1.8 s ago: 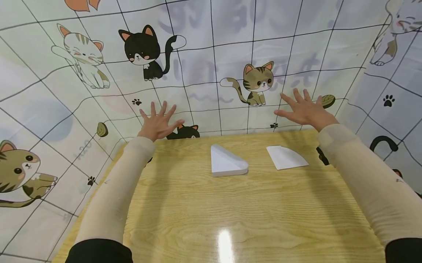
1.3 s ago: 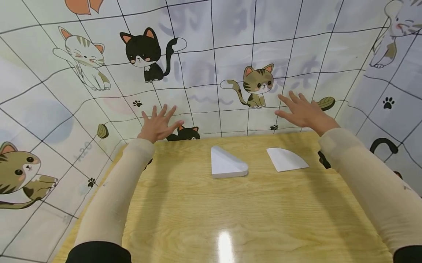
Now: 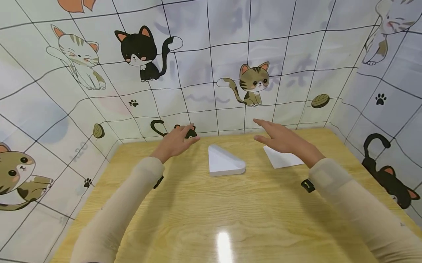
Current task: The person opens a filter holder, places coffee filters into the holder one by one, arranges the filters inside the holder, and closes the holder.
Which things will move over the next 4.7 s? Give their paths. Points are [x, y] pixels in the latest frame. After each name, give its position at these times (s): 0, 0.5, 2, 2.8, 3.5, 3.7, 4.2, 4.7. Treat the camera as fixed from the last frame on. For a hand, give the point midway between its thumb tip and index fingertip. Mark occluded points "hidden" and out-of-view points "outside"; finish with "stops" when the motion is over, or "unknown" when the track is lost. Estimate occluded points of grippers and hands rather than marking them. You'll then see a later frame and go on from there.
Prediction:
left hand: [199, 130] [215, 142] [218, 149] [218, 148] [217, 152] [219, 154] [221, 163] [221, 166]
right hand: [257, 128] [250, 145] [250, 152] [250, 150] [247, 150] [245, 150] [241, 150] [233, 156]

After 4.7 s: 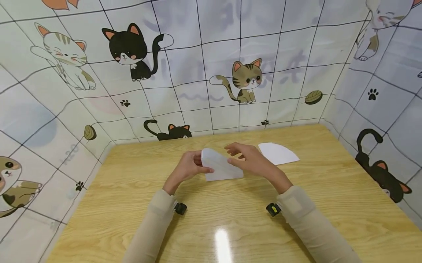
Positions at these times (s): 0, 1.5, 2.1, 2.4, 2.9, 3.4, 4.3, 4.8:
right hand: [228, 155] [220, 161] [220, 161] [222, 160] [221, 156] [220, 155] [222, 153] [225, 152]

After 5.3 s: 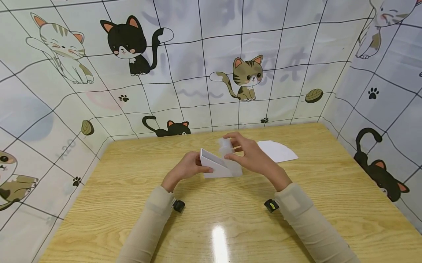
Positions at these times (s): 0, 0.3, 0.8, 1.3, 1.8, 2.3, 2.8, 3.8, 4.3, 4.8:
right hand: [226, 148] [229, 146] [233, 144] [235, 145] [238, 146] [242, 146] [247, 147] [258, 149] [262, 151] [263, 151]

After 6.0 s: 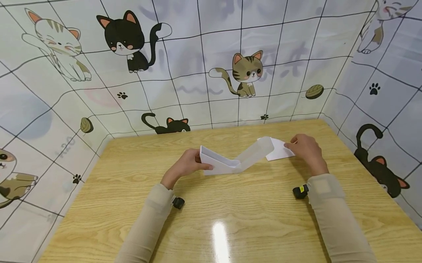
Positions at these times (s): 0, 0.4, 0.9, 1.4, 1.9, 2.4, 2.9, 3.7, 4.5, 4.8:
white fan-shaped paper coffee filter: [278, 150] [279, 149] [279, 149] [281, 149] [281, 148] [281, 146] [282, 144] [281, 141] [279, 131] [275, 128]
right hand: [292, 143] [293, 147] [294, 151] [296, 150] [298, 149] [299, 146] [300, 144] [301, 138] [301, 128] [298, 125]

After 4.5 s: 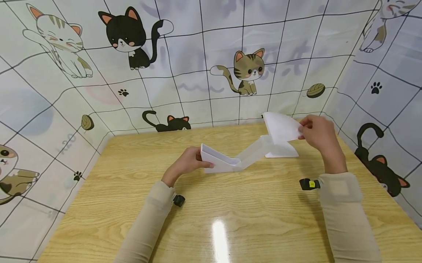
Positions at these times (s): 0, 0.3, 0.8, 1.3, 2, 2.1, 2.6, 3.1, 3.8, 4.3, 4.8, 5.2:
white fan-shaped paper coffee filter: [282, 128] [278, 124] [273, 121] [270, 118] [261, 116] [259, 116] [247, 122] [233, 134] [224, 142] [220, 147] stops
right hand: [302, 127] [299, 124] [296, 121] [293, 117] [284, 113] [282, 114] [269, 120] [254, 130] [243, 138] [240, 141] [240, 144] [239, 146]

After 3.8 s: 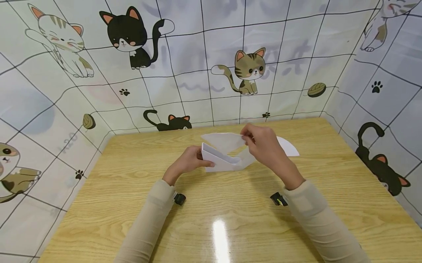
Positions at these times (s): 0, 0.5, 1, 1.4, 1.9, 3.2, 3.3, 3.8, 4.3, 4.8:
white fan-shaped paper coffee filter: [225, 142] [221, 146] [222, 148] [221, 149] [221, 149] [220, 151] stops
right hand: [244, 137] [241, 140] [241, 143] [240, 145] [239, 146] [238, 151] [238, 150] [239, 153] [236, 156] [235, 157]

